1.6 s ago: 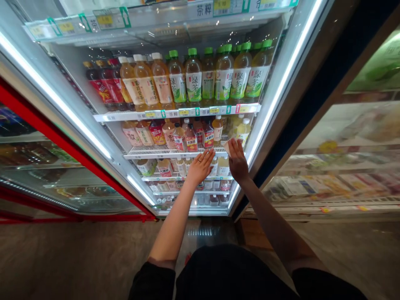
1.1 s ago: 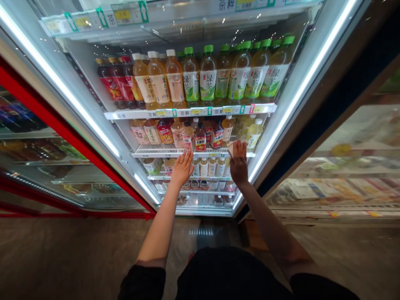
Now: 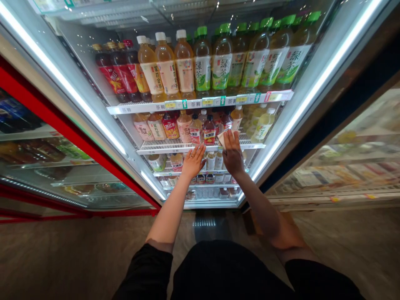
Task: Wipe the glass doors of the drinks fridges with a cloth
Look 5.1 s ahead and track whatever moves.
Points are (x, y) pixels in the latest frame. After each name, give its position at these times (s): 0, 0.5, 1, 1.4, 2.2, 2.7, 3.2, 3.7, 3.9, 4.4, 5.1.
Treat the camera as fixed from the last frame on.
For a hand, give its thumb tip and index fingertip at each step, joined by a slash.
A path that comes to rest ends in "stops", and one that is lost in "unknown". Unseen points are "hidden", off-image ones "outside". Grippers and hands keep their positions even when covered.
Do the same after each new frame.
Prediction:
small beige cloth: (224, 138) (221, 138) (217, 138) (215, 139) (212, 142) (208, 140) (205, 140) (201, 142) (202, 139) (198, 140) (191, 140)
left hand: (204, 160)/(204, 147) (204, 160)/(206, 147) (203, 160)/(206, 149) (203, 160)/(205, 149) (204, 162)/(205, 150) (205, 156)/(215, 146) (204, 156)/(207, 145) (201, 152)/(207, 144) (201, 149)/(208, 138) (199, 150)/(206, 139) (190, 149)/(194, 135)
right hand: (226, 151)/(224, 132) (223, 150)/(222, 131) (220, 150)/(218, 132) (219, 151)/(216, 134) (217, 154)/(212, 138) (212, 147)/(221, 131) (217, 153)/(217, 138) (215, 157)/(213, 143) (212, 159)/(209, 146) (209, 158)/(207, 147) (204, 158)/(210, 145)

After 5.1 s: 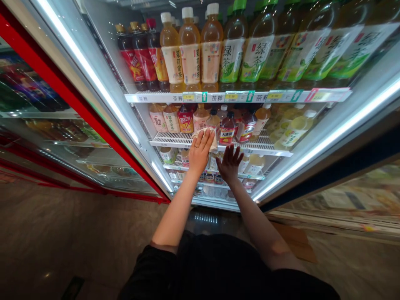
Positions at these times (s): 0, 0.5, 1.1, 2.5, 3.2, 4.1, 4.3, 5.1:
small beige cloth: (206, 137) (203, 138) (200, 140) (187, 140) (187, 136) (181, 139) (175, 139) (169, 139)
left hand: (203, 147)/(210, 133) (200, 148)/(210, 135) (196, 148)/(210, 141) (186, 150)/(199, 142) (186, 148)/(197, 135) (180, 149)/(191, 138) (175, 150)/(184, 137) (167, 148)/(177, 138)
right hand: (217, 158)/(226, 145) (214, 157)/(227, 145) (205, 158)/(215, 145) (205, 158)/(214, 145) (195, 158)/(200, 145) (195, 157)/(200, 144) (195, 158)/(200, 145) (185, 157)/(189, 143)

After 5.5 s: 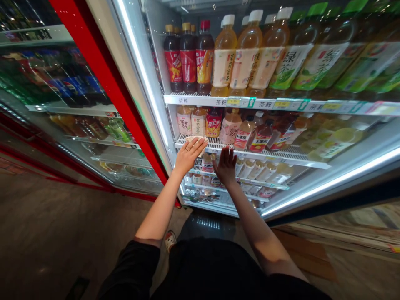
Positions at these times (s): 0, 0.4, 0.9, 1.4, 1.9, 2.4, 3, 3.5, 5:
small beige cloth: (196, 142) (195, 144) (187, 143) (182, 137) (179, 133) (180, 135) (183, 139) (181, 141) (158, 136)
left hand: (192, 152)/(206, 142) (191, 153)/(205, 144) (187, 151)/(198, 144) (179, 147)/(192, 140) (180, 145)/(189, 135) (179, 146)/(191, 137) (179, 149)/(193, 142) (180, 150)/(192, 143) (159, 144)/(167, 133)
right hand: (213, 161)/(224, 149) (214, 163)/(223, 151) (200, 161)/(204, 148) (195, 158)/(203, 145) (195, 158)/(202, 146) (194, 157)/(201, 146) (196, 158)/(200, 146) (196, 159)/(201, 145) (181, 159)/(181, 147)

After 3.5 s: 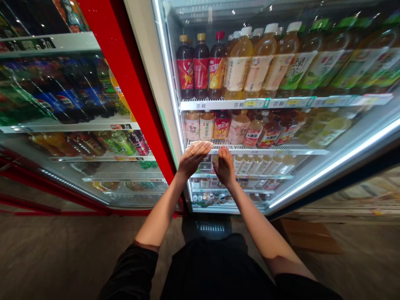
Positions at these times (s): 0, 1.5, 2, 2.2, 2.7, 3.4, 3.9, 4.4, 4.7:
small beige cloth: (200, 146) (174, 144) (172, 144) (178, 145) (178, 146) (182, 151) (181, 150) (181, 150) (176, 150)
left hand: (199, 156)/(212, 147) (175, 152)/(184, 140) (172, 153)/(180, 140) (178, 155)/(188, 144) (179, 156)/(188, 146) (183, 160)/(193, 152) (183, 159)/(192, 150) (184, 158)/(193, 151) (180, 157)/(190, 150)
right hand: (214, 162)/(218, 148) (196, 164)/(198, 152) (196, 164)/(199, 152) (196, 164)/(199, 152) (196, 164)/(199, 152) (196, 165)/(198, 151) (200, 166)/(197, 153) (203, 164)/(199, 153) (203, 163)/(199, 153)

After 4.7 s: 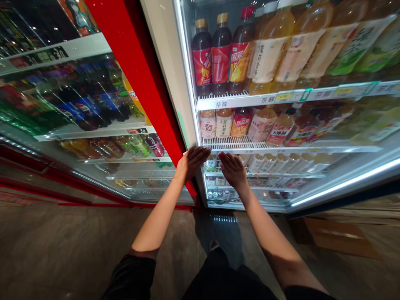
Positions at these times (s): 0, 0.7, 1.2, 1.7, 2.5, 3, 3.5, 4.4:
small beige cloth: (194, 153) (200, 150) (205, 151) (209, 151) hidden hidden (221, 152) (236, 151)
left hand: (198, 161)/(209, 153) (201, 160)/(213, 152) (206, 160)/(217, 150) (209, 161)/(221, 152) (210, 163)/(221, 155) (219, 162)/(233, 154) (220, 162)/(233, 153) (235, 162)/(247, 150)
right hand: (222, 166)/(219, 156) (227, 167)/(221, 155) (228, 169)/(221, 155) (234, 170)/(231, 158) (237, 171)/(232, 159) (247, 171)/(240, 160) (248, 174)/(245, 164) (260, 172)/(258, 159)

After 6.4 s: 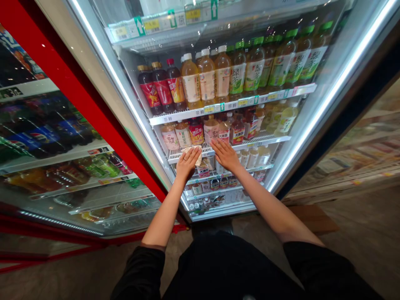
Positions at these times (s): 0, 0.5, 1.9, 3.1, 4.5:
small beige cloth: (193, 153) (195, 155) (192, 155) (204, 161) (213, 150)
left hand: (190, 161)/(200, 149) (195, 162)/(204, 151) (198, 160)/(199, 152) (207, 166)/(212, 157) (215, 153)/(223, 144)
right hand: (216, 154)/(210, 143) (223, 163)/(218, 152) (217, 165)/(219, 159) (214, 164)/(218, 157) (228, 165)/(230, 163)

